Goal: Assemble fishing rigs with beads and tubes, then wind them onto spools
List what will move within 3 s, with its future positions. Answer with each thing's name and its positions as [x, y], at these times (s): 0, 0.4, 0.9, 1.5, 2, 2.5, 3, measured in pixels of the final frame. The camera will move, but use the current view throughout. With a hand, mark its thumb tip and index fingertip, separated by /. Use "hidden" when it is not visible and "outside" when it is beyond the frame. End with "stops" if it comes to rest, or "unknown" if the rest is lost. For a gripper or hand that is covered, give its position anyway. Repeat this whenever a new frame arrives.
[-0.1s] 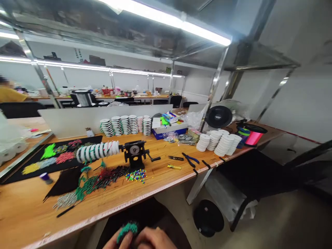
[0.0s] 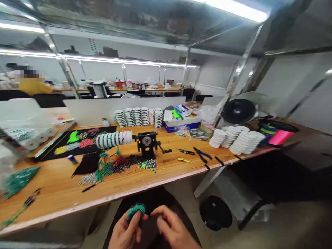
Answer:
bunch of turquoise beads: [136, 210] [134, 227] [137, 234] [140, 244] [140, 233] [141, 233] [144, 236]
left hand: [141, 215]/[142, 225] [142, 229]/[141, 242] [147, 235]/[145, 248] [154, 238]/outside [150, 233]/outside [151, 233]/outside [155, 237]/outside
right hand: [152, 222]/[148, 219] [154, 226]/[157, 234] [154, 233]/[155, 240] [151, 237]/[150, 242] [155, 230]/[153, 236] [156, 235]/[153, 241] [154, 238]/[152, 245]

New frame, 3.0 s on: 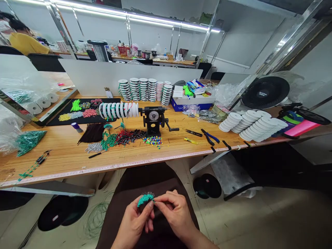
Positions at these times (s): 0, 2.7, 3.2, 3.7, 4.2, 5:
bunch of turquoise beads: [146, 199] [136, 208] [129, 202] [124, 197] [142, 191] [141, 194]
fishing line with green beads: hidden [151, 205] [167, 200] [180, 196] [177, 191] [174, 185]
left hand: [156, 201]/[153, 210] [152, 207]/[146, 212] unknown
right hand: [155, 201]/[152, 205] [152, 210]/[147, 204] [170, 202]/[173, 207] [177, 189]/[172, 200] [159, 197]/[159, 200] [154, 195]/[153, 199]

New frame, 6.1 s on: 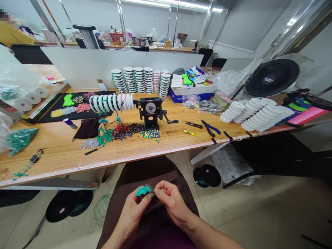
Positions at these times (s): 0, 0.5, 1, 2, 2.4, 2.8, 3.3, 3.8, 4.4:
bunch of turquoise beads: [144, 191] [138, 193] [134, 193] [112, 138] [99, 164] [131, 195] [126, 195] [127, 196] [132, 204]
small black rig tube: hidden hidden hidden hidden [112, 155] [145, 189] [145, 190] [146, 192] [150, 198]
fishing line with green beads: [174, 181] [176, 181] [166, 191] hidden hidden hidden hidden hidden hidden
left hand: [154, 193]/[151, 197] [153, 193]/[150, 199] [151, 192]/[146, 201] [120, 139]/[117, 141] [114, 160]/[114, 158] [146, 191]/[145, 193] [142, 190]/[143, 190] [144, 191]/[145, 192] [149, 199]/[151, 201]
right hand: [155, 191]/[155, 195] [155, 195]/[150, 196] [161, 197]/[154, 184] [156, 189]/[161, 195] [152, 185]/[153, 192] [149, 185]/[149, 190] [151, 197]/[155, 204] [147, 193]/[147, 202] [148, 200]/[151, 201]

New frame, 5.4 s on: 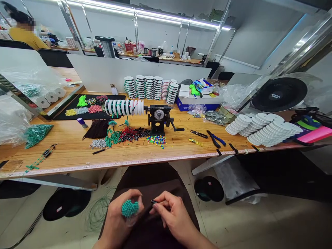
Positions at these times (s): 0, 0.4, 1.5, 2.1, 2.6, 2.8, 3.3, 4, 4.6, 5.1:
bunch of turquoise beads: [130, 208] [135, 203] [137, 202] [139, 212] [138, 203] [135, 199] [134, 199] [136, 203] [140, 214] [133, 212]
left hand: [142, 199]/[142, 200] [153, 199]/[149, 209] [154, 199]/[152, 209] [150, 206]/[152, 209] [152, 200]/[149, 208] [150, 197]/[147, 206] [151, 197]/[148, 205] [152, 201]/[149, 206] [151, 205]/[152, 206] [149, 205]/[151, 201]
right hand: [152, 203]/[154, 208] [154, 208]/[150, 201] [156, 205]/[152, 201] [156, 205]/[152, 202] [156, 206]/[151, 204] [157, 207]/[155, 196] [160, 203]/[157, 208] [157, 205]/[154, 211] [154, 203]/[152, 210] [156, 201]/[154, 208]

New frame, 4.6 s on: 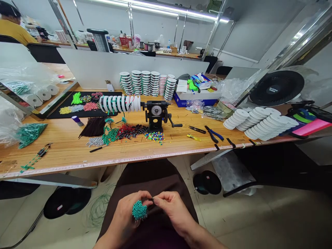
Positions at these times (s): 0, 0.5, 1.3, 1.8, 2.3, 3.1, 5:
bunch of turquoise beads: [139, 210] [132, 208] [134, 206] [141, 200] [143, 194] [139, 188] [131, 183]
small black rig tube: [151, 199] [152, 198] [150, 197] [156, 194] [160, 193] [156, 191] [147, 184]
left hand: [149, 201]/[151, 202] [148, 201]/[149, 198] [151, 199]/[152, 195] [158, 194]/[158, 201] [158, 189]/[160, 194] [156, 187]/[158, 191] [145, 182]/[147, 182]
right hand: [152, 199]/[151, 206] [154, 197]/[153, 204] [153, 195]/[154, 205] [160, 187]/[158, 187] [189, 142]/[186, 140] [184, 151]/[181, 161] [188, 189]/[190, 197]

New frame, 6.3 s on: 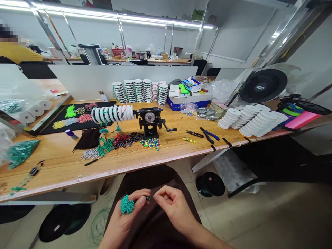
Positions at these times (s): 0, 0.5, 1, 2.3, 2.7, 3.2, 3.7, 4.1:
bunch of turquoise beads: [127, 205] [131, 202] [132, 202] [134, 202] [135, 202] [135, 202] [136, 204] [133, 209]
small black rig tube: [148, 198] [149, 197] [150, 197] [150, 199] [151, 200] [151, 200] [155, 202] [156, 203]
fishing line with green beads: hidden [183, 186] hidden [182, 192] [182, 192] [182, 193] hidden hidden
left hand: [148, 197]/[149, 195] [145, 198]/[149, 196] [147, 197]/[152, 198] [147, 198]/[153, 201] [148, 198]/[154, 201] [148, 198]/[153, 202] [151, 201]/[155, 204] [153, 200]/[153, 207]
right hand: [154, 196]/[155, 204] [161, 203]/[160, 211] [163, 203]/[162, 212] [165, 205]/[164, 214] [165, 205]/[164, 213] [165, 206]/[165, 214] [159, 204]/[156, 204] [160, 204]/[158, 206]

